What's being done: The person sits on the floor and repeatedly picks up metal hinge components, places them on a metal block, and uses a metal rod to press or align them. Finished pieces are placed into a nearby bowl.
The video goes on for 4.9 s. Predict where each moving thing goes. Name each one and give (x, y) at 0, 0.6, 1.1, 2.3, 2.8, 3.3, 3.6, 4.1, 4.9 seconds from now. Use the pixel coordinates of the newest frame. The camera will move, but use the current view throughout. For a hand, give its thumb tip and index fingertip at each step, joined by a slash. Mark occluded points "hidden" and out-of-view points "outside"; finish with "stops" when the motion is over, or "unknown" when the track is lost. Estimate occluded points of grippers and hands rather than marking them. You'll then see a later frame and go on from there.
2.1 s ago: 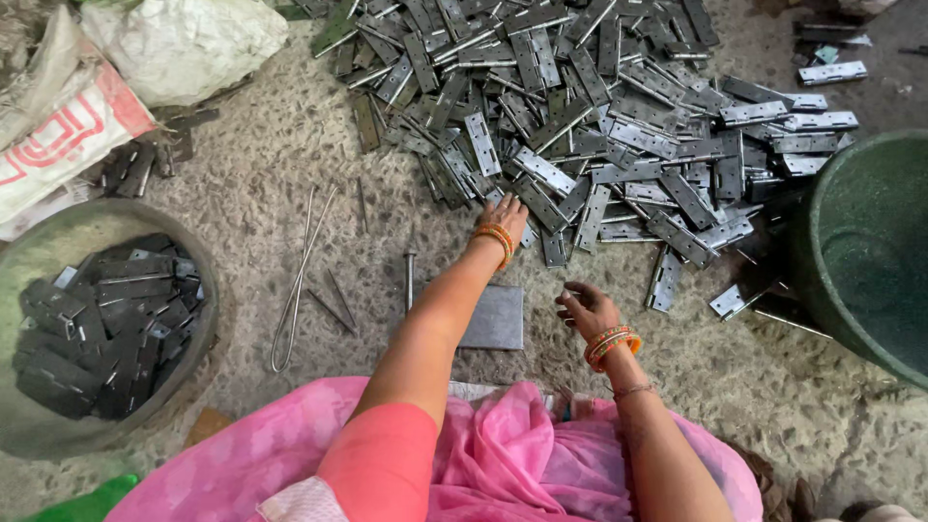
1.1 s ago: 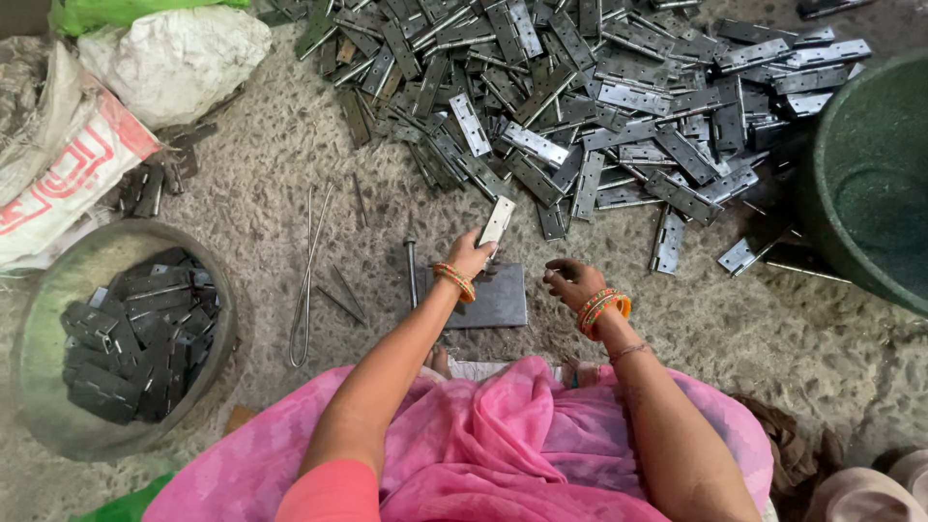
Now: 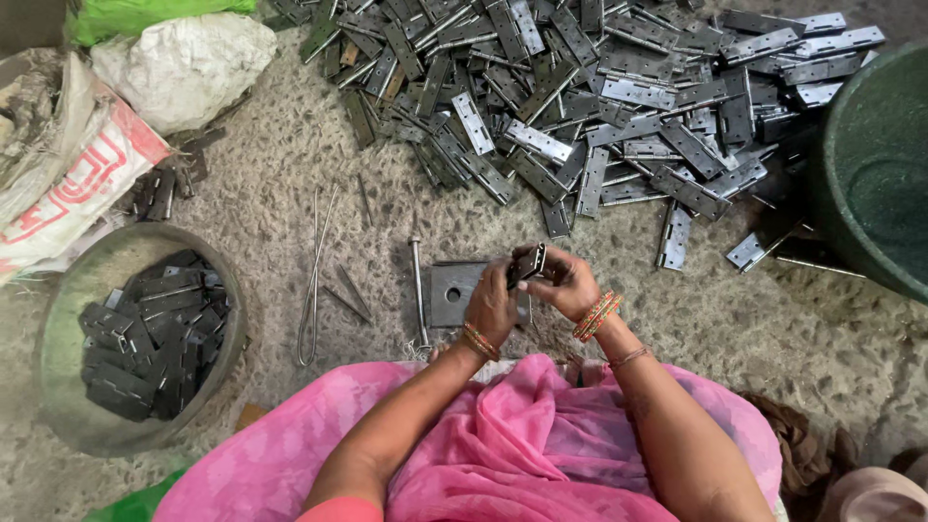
steel hinge: (526, 265) (529, 265) (502, 295) (722, 334) stops
dark steel hinge: (539, 177) (539, 177) (539, 177) (520, 166) (533, 188) (460, 203) (467, 267) (352, 136) (542, 280)
left hand: (515, 285)/(507, 257) (519, 287)/(514, 272) (485, 297)/(475, 292) (537, 194)/(555, 164) (537, 214)/(542, 206) (469, 226)/(454, 217) (472, 287)/(457, 282) (397, 188)/(380, 179) (538, 306)/(522, 295)
right hand: (524, 288)/(521, 254) (528, 263)/(539, 265) (524, 243)/(552, 228) (608, 232)/(609, 225) (579, 242)/(580, 236) (553, 259)/(556, 252) (545, 273)/(545, 265) (547, 273)/(546, 267) (544, 266)/(542, 278)

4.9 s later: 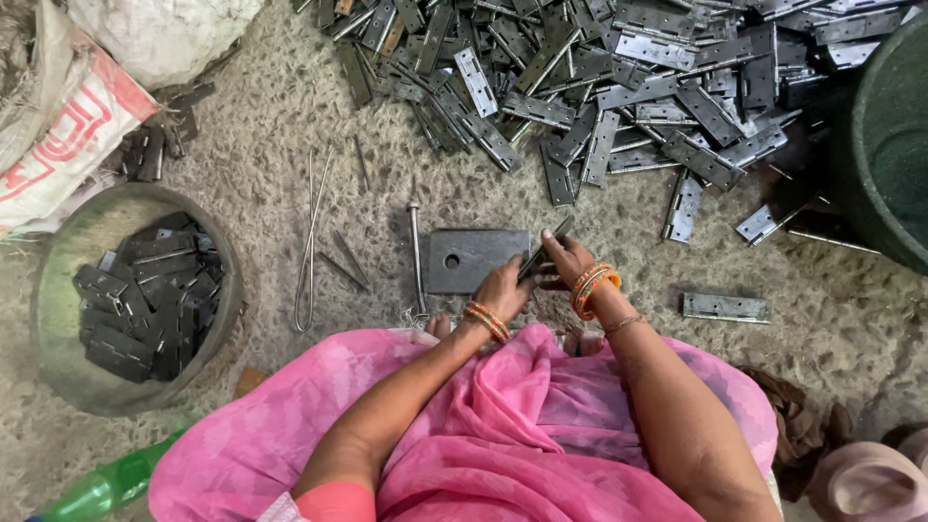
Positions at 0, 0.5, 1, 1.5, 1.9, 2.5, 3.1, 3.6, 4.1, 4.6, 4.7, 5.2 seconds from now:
dark steel hinge: (544, 249) (560, 224) (521, 230) (474, 228) (460, 151) (499, 242) (553, 242) (481, 208) (482, 219) (482, 219) (482, 222) (478, 226)
metal rod hammer: (418, 261) (418, 261) (418, 261) (418, 261) (418, 261) (418, 261) (418, 261) (297, 260) (297, 245) (169, 199) (63, 164) (318, 241)
left hand: (539, 276)/(523, 265) (547, 252)/(540, 250) (528, 250)/(529, 239) (473, 251)/(456, 232) (469, 195)/(451, 187) (505, 263)/(490, 252) (463, 251)/(452, 250) (436, 282)/(428, 267) (426, 271)/(415, 265) (409, 209)/(407, 215) (388, 185)/(382, 180) (442, 257)/(443, 253)
right hand: (546, 235)/(544, 248) (562, 217)/(556, 208) (542, 228)/(546, 225) (557, 218)/(554, 219) (557, 223)/(554, 222) (541, 244)/(540, 237) (541, 239)/(550, 228) (492, 224)/(490, 193) (499, 235)/(487, 204) (496, 223)/(491, 209) stops

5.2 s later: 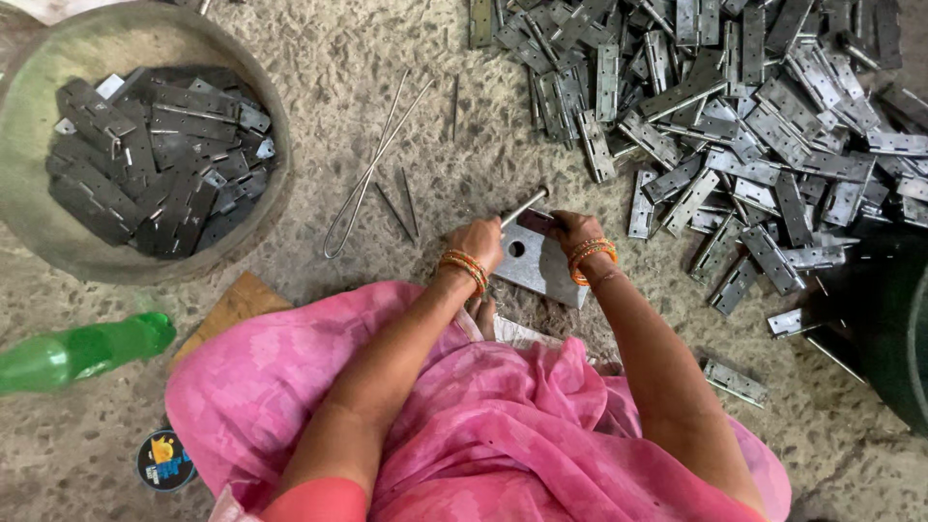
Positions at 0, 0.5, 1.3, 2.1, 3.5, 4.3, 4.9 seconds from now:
dark steel hinge: (538, 220) (540, 223) (553, 250) (543, 247) (582, 269) (587, 269) (572, 269)
metal rod hammer: (518, 212) (538, 187) (561, 154) (610, 189) (542, 284) (539, 286) (480, 267)
left hand: (492, 237)/(494, 233) (509, 219)/(511, 201) (528, 191)/(521, 176) (537, 209)/(524, 206) (499, 277)/(484, 274) (496, 263)/(481, 264) (452, 254)/(442, 247)
right hand: (551, 229)/(550, 212) (551, 231)/(551, 215) (561, 262)/(572, 254) (561, 262)/(569, 254) (584, 280)/(594, 285) (586, 284)/(602, 287) (575, 278)/(576, 280)

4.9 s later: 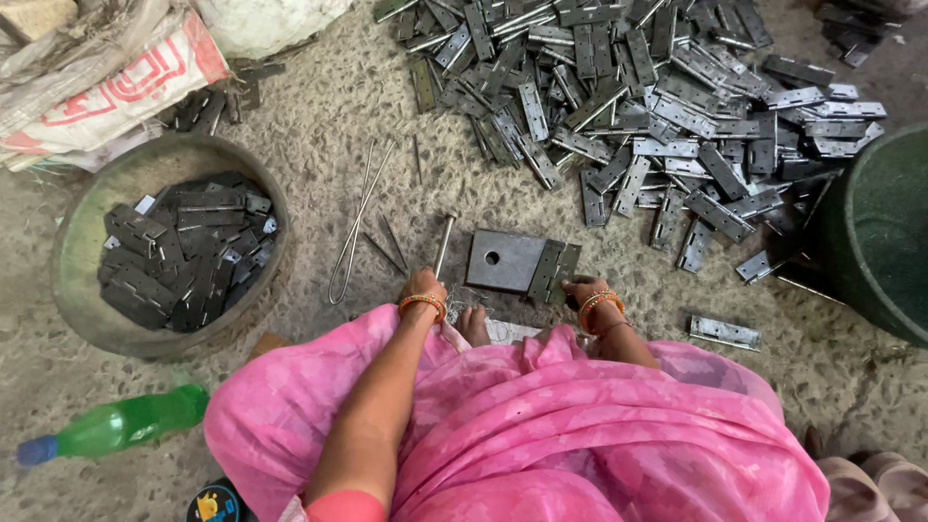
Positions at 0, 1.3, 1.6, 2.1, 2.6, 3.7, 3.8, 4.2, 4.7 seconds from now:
dark steel hinge: (552, 271) (164, 244) stops
dark steel hinge: (541, 162) (541, 162) (542, 168) (528, 174) (501, 138) (582, 231) (581, 231) (585, 232) (587, 260)
metal rod hammer: (442, 249) (533, 213) stops
left hand: (443, 280)/(433, 277) (504, 205)/(501, 201) (548, 166)/(553, 160) (515, 182)/(516, 172) (505, 138)/(493, 140) (570, 243)/(566, 235) (569, 243)/(563, 236) (570, 242)/(562, 239) (501, 237)/(492, 232)
right hand: (556, 277)/(559, 280) (593, 251)/(585, 247) (600, 245)/(591, 241) (589, 246)/(580, 242) (581, 246)/(573, 242) (578, 232)/(573, 232) (577, 232)/(573, 229) (578, 233)/(574, 230) (578, 260)/(590, 255)

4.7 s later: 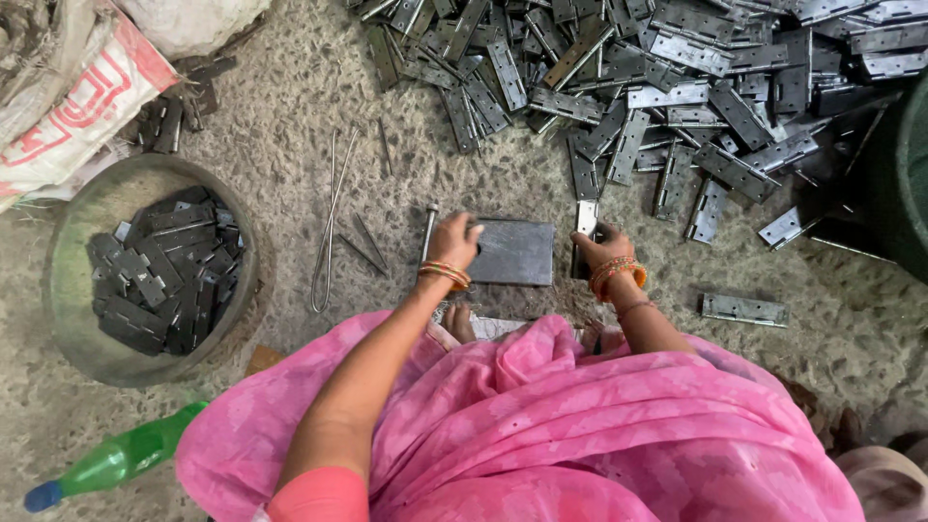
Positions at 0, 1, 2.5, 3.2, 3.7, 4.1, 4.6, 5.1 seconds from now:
dark steel hinge: (584, 235) (568, 244) (537, 250) (545, 226) (520, 239) (522, 249) (544, 251) (544, 250)
metal rod hammer: (428, 239) (406, 246) (552, 212) (464, 250) (482, 256) (499, 248) (480, 279) (496, 267)
left hand: (484, 222)/(475, 217) (431, 267)/(417, 249) (501, 217)/(498, 217) (458, 241)/(451, 234) (478, 244)/(473, 231) (489, 262)/(474, 264) (477, 248)/(469, 240) (481, 262)/(468, 261)
right hand: (575, 235)/(590, 226) (553, 249)/(583, 235) (539, 256)/(547, 245) (537, 252)/(555, 225) (527, 256)/(541, 246) (532, 263)/(547, 238) (550, 261)/(570, 243) (550, 263)/(568, 249)

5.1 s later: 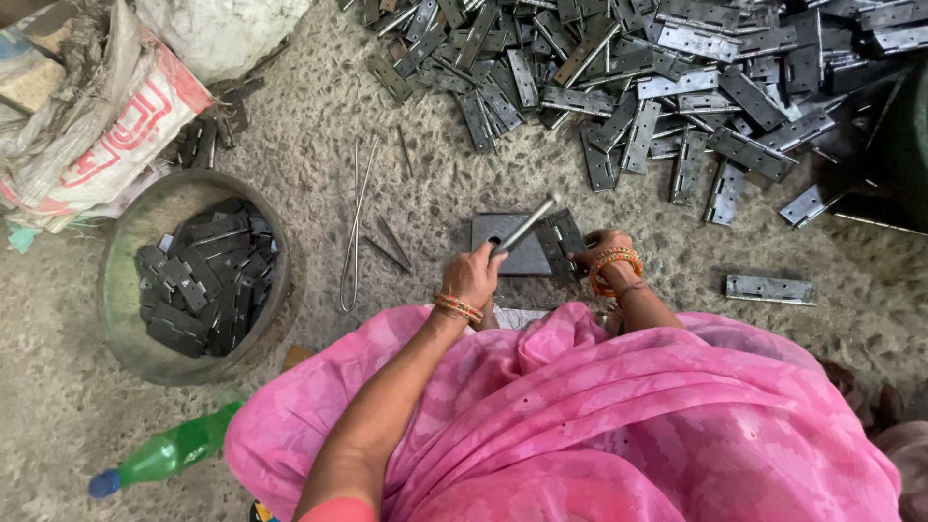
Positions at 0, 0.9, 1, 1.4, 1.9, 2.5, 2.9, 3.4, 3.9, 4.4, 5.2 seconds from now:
dark steel hinge: (563, 244) (565, 257) (572, 257) (567, 224) (556, 226) (554, 227) (555, 233) (559, 228) (568, 229) (560, 219) (579, 247)
metal rod hammer: (521, 231) (510, 255) (503, 251) (500, 247) (469, 173) (461, 86) (538, 230) (371, 196) (476, 232) (449, 235) (449, 235)
left hand: (501, 256)/(489, 256) (498, 270)/(485, 274) (492, 265)/(480, 271) (494, 260)/(479, 265) (476, 227)/(465, 195) (461, 177)/(449, 145) (522, 257)/(515, 241) (443, 228)/(438, 200) (472, 243)/(469, 250) (492, 212)/(486, 213) (552, 261)/(546, 248)
right hand: (569, 257)/(587, 243) (570, 267)/(583, 256) (572, 265)/(579, 259) (566, 227)/(574, 226) (554, 233)/(561, 226) (555, 232)/(560, 225) (555, 236)/(562, 228) (555, 235)/(562, 229) (564, 230)/(577, 227) (573, 214)/(572, 211) (570, 240)/(580, 236)

